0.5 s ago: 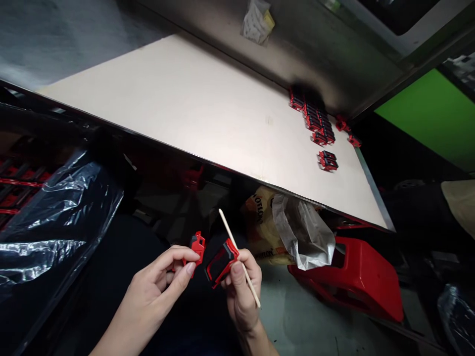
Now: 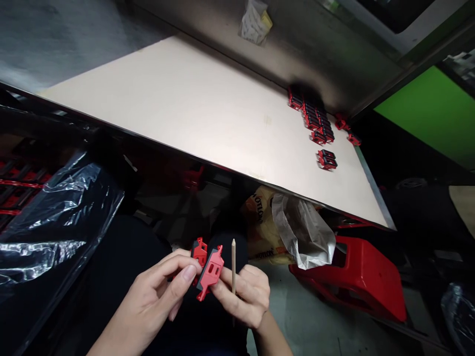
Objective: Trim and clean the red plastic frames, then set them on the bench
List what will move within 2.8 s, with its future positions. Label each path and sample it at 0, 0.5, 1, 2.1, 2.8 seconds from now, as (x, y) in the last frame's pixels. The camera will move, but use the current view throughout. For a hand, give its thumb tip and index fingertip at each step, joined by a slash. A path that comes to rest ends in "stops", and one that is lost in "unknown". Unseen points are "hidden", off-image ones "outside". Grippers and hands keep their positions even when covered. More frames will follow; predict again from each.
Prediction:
pointed wooden stick: (234, 280) (230, 280) (230, 272) (240, 262) (235, 264)
red and black plastic frame: (198, 256) (195, 257) (192, 260) (194, 269) (192, 270)
red and black plastic frame: (211, 273) (211, 276) (212, 272) (223, 259) (218, 264)
left hand: (199, 264)/(203, 278) (206, 283)/(208, 285) (203, 282)/(208, 283) (190, 264)/(193, 247) (188, 259)/(189, 243)
right hand: (220, 284)/(206, 284) (220, 281)/(201, 286) (222, 284)/(201, 274) (224, 264)/(223, 277) (221, 268)/(221, 283)

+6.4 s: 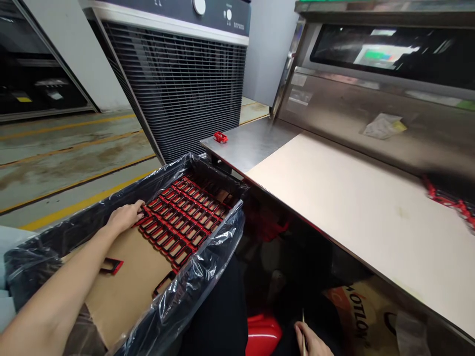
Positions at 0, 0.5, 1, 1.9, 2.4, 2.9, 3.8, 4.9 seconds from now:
red and black plastic frame: (111, 266) (111, 266) (154, 249) (210, 271) (217, 275) (220, 275) (222, 280) (222, 269)

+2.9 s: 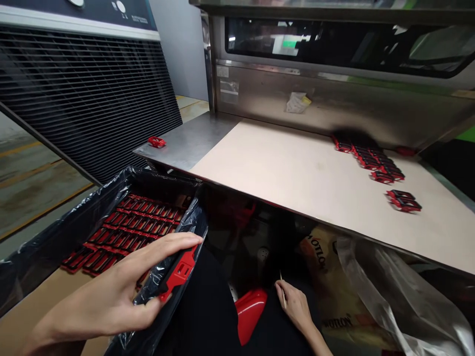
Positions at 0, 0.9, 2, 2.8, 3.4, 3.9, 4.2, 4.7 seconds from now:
left hand: (163, 281)/(196, 239) (166, 287)/(199, 244) (179, 284)/(190, 236) (184, 285)/(192, 235) (185, 287)/(194, 237) (184, 288)/(194, 241) (185, 292)/(197, 239) (180, 294)/(204, 241)

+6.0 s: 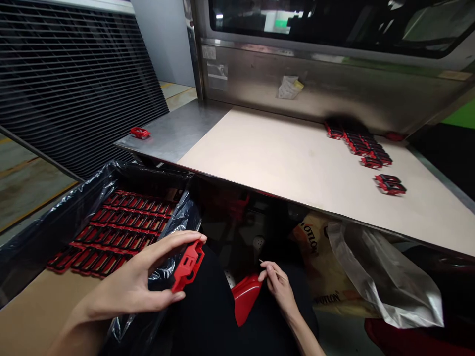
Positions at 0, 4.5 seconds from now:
pointed wooden stick: (269, 267) (254, 271)
left hand: (184, 283)/(201, 237) (86, 319)/(84, 332)
right hand: (268, 263)/(259, 268) (247, 269)/(246, 275)

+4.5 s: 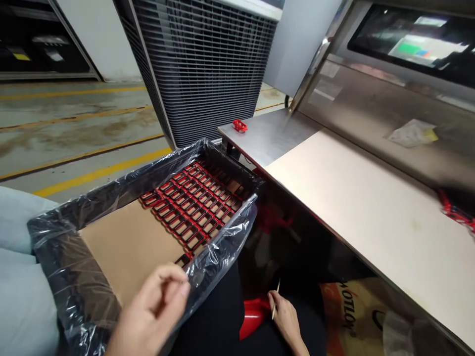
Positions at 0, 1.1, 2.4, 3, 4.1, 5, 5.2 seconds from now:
pair of red plastic frames: hidden (185, 248) (178, 262) (172, 273) (160, 281) (192, 264) (185, 269)
left hand: (189, 279)/(178, 284) (186, 255)/(182, 254) (184, 257)/(178, 259) (173, 269)/(169, 279) (179, 272)/(164, 292) (199, 260)/(199, 258) (195, 266)/(195, 266)
right hand: (270, 294)/(264, 298) (271, 287)/(265, 290) stops

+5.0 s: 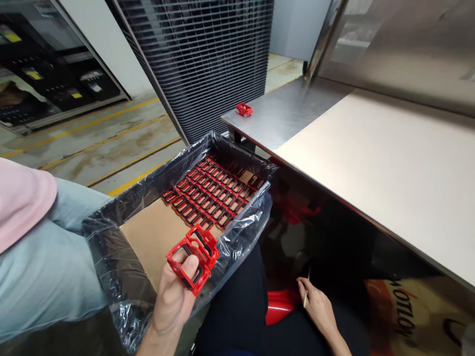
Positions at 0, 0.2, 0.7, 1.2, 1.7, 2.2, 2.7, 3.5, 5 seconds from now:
pointed wooden stick: (307, 290) (306, 290) (300, 288) (285, 314) (282, 318) (272, 325) (272, 318) (287, 314) (270, 284)
pair of red plastic frames: (193, 258) (185, 263) (214, 299) (239, 325) (240, 321) (236, 321) (235, 320) (190, 257) (215, 237)
left hand: (198, 254)/(203, 252) (192, 260)/(197, 260) (219, 291)/(214, 276) (232, 312)/(236, 305) (230, 313)/(232, 265) outside/(248, 280) outside/(242, 280) (195, 267)/(191, 233) (216, 248)/(225, 236)
right hand: (300, 282)/(293, 282) (300, 282)/(293, 284) (286, 280)/(276, 276) (268, 328)/(247, 309) (272, 329)/(250, 312) (263, 323)/(247, 313) (261, 325)/(246, 311) (277, 320)/(256, 304) (262, 294)/(254, 290)

